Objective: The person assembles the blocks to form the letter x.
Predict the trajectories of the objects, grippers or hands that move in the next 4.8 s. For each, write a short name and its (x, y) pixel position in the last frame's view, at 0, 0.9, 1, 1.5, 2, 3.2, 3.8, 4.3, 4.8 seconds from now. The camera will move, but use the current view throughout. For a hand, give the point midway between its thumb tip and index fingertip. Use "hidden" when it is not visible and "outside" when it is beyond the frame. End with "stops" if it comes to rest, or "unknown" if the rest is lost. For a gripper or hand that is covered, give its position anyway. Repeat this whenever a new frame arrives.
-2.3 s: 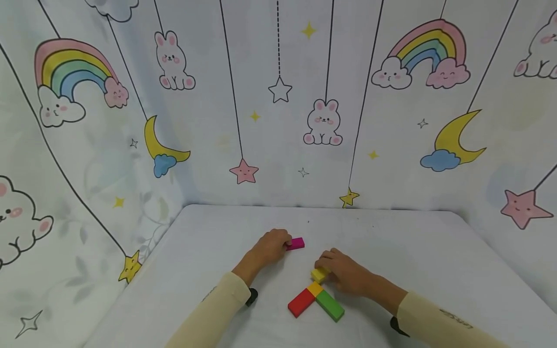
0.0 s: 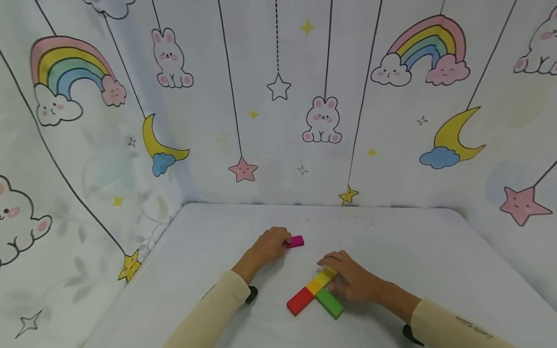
magenta rectangular block: (295, 242) (295, 241) (295, 241) (295, 241) (297, 242) (301, 256) (299, 265) (301, 275) (302, 277)
left hand: (289, 245) (290, 247) (290, 248) (292, 248) (294, 247) (300, 258) (299, 268) (303, 276) (304, 278)

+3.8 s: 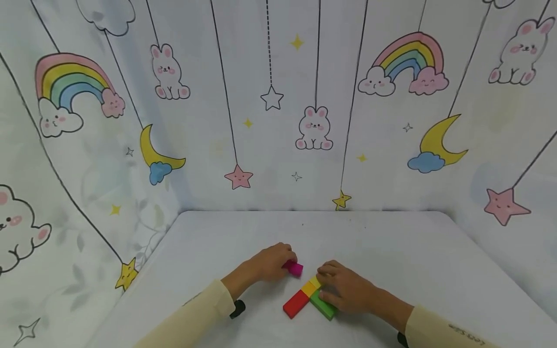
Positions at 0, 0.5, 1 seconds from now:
magenta rectangular block: (294, 268) (296, 278) (297, 279)

